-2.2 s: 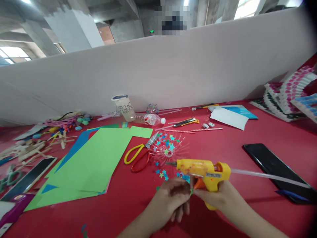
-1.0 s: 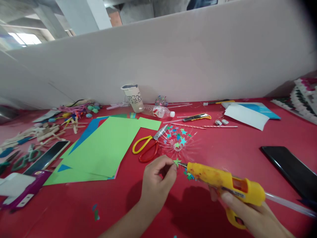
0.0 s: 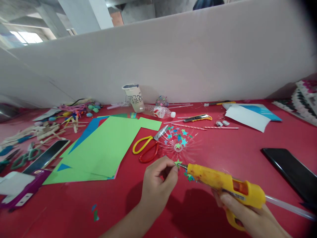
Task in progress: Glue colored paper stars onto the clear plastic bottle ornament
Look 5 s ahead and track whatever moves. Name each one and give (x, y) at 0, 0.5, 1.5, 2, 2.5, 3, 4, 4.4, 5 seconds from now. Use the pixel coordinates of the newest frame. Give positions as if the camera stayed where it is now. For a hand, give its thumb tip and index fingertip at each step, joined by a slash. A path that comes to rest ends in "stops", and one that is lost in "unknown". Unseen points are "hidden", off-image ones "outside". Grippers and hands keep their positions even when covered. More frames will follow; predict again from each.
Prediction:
yellow hot glue gun: (231, 188) (231, 187) (232, 186) (232, 165) (226, 152) (217, 139) stops
light green paper star: (178, 163) (178, 163) (182, 169) (184, 165) (189, 171) (188, 172) (196, 162) (196, 154) (192, 147)
left hand: (175, 167)/(176, 177) (175, 167)/(176, 178) (179, 174)/(180, 183) (182, 165)/(183, 175) (185, 171)/(186, 182) (181, 166)/(181, 179) (190, 164)/(194, 165) (187, 159)/(195, 157) (204, 172)/(182, 151)
right hand: (215, 192)/(219, 202) (215, 192)/(216, 200) (218, 190)/(216, 180) (236, 178)/(237, 178) (227, 156)/(235, 163) (200, 170)/(196, 173) (208, 162)/(200, 163) (207, 157)/(201, 155) (197, 145)/(197, 148)

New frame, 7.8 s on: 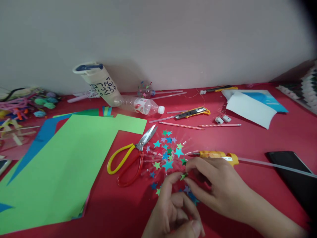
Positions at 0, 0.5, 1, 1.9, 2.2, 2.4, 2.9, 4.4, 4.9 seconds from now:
light green paper star: (183, 177) (182, 177) (182, 178) (181, 175) (182, 173) (182, 173) (181, 166) (182, 171) (180, 165)
clear plastic bottle ornament with stars: (168, 157) (168, 157) (168, 157) (168, 157) (168, 157) (168, 157) (172, 154) (177, 155) (177, 157)
left hand: (200, 224)/(181, 176) (198, 213)/(181, 176) (198, 212)/(183, 177) (183, 181)/(179, 169) (180, 185)/(175, 172) (172, 187)/(165, 192) (181, 175)/(175, 170) (180, 171)/(180, 172) (161, 169)/(158, 169)
right hand: (190, 180)/(186, 176) (188, 177)/(183, 169) (190, 181)/(188, 183) (190, 175)/(182, 166) (210, 158)/(206, 167) (212, 158)/(220, 173) (195, 168)/(190, 164) (208, 159)/(222, 175) (220, 142)/(229, 157)

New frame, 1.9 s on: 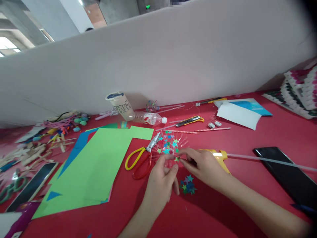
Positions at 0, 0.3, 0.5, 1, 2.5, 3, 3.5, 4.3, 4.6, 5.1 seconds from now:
light green paper star: (177, 159) (176, 157) (176, 157) (177, 155) (178, 158) (176, 154) (174, 155) (175, 153) (177, 152) (179, 151)
left hand: (178, 162)/(177, 159) (176, 164)/(173, 160) (171, 166)/(167, 171) (177, 160)/(174, 159) (177, 158)/(178, 161) (163, 155)/(162, 157) (157, 137)/(159, 135) (166, 140)/(163, 135) (163, 141)/(162, 136) (161, 152)/(159, 147)
right hand: (183, 160)/(179, 156) (195, 147)/(193, 153) (197, 147)/(202, 156) (187, 155)/(184, 154) (191, 145)/(202, 156) (200, 135)/(209, 146) (179, 160)/(173, 156) (178, 155)/(171, 148) (189, 149)/(185, 150) (188, 149)/(184, 153)

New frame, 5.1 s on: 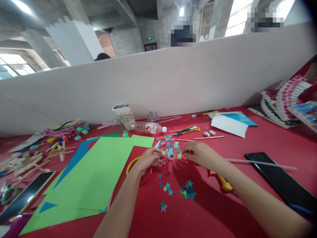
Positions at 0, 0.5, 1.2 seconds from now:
light green paper star: (179, 155) (181, 154) (186, 144)
clear plastic bottle ornament with stars: (171, 151) (172, 149) (171, 144)
left hand: (162, 157)/(161, 152) (156, 144)/(160, 151) (172, 156)/(167, 147)
right hand: (188, 153)/(184, 157) (188, 155)/(185, 157) (191, 142)/(189, 143)

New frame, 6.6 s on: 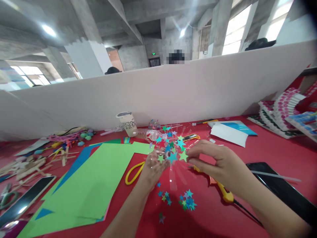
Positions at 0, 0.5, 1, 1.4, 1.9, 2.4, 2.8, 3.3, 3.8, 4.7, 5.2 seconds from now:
light green paper star: (183, 156) (187, 161) (189, 164) (175, 166) (182, 166) (173, 171) (168, 171) (167, 171) (169, 162) (173, 145) (178, 154)
clear plastic bottle ornament with stars: (171, 151) (173, 157) (175, 161) (167, 162) (171, 164) (170, 163) (170, 162) (171, 163) (173, 151) (176, 148) (179, 152)
right hand: (191, 159)/(189, 161) (200, 142)/(197, 141) (187, 151)/(183, 146) (182, 159)/(179, 155) (183, 160)/(180, 156) (184, 169)/(184, 173) (188, 166)/(194, 175) (193, 167)/(184, 167) (189, 156)/(185, 158) (206, 150)/(200, 150) (201, 153)/(194, 147)

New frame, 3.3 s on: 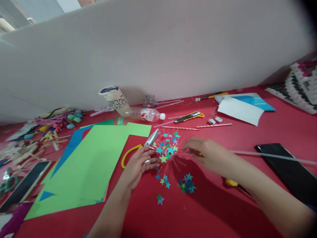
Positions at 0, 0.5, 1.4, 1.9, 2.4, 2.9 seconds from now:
light green paper star: (163, 159) (165, 151) (170, 133) (177, 143) (167, 138) (162, 142)
clear plastic bottle ornament with stars: (168, 150) (170, 140) (174, 138) (178, 142) (179, 142) (181, 145)
left hand: (154, 156)/(152, 149) (163, 158)/(162, 143) (177, 155)/(165, 145) (179, 156)/(168, 146) (179, 157)/(163, 145) (179, 160)/(169, 150)
right hand: (195, 154)/(183, 154) (192, 147)/(186, 150) (224, 149)/(214, 147) (215, 153)/(203, 143) (212, 161)/(198, 162) (226, 147)/(212, 146)

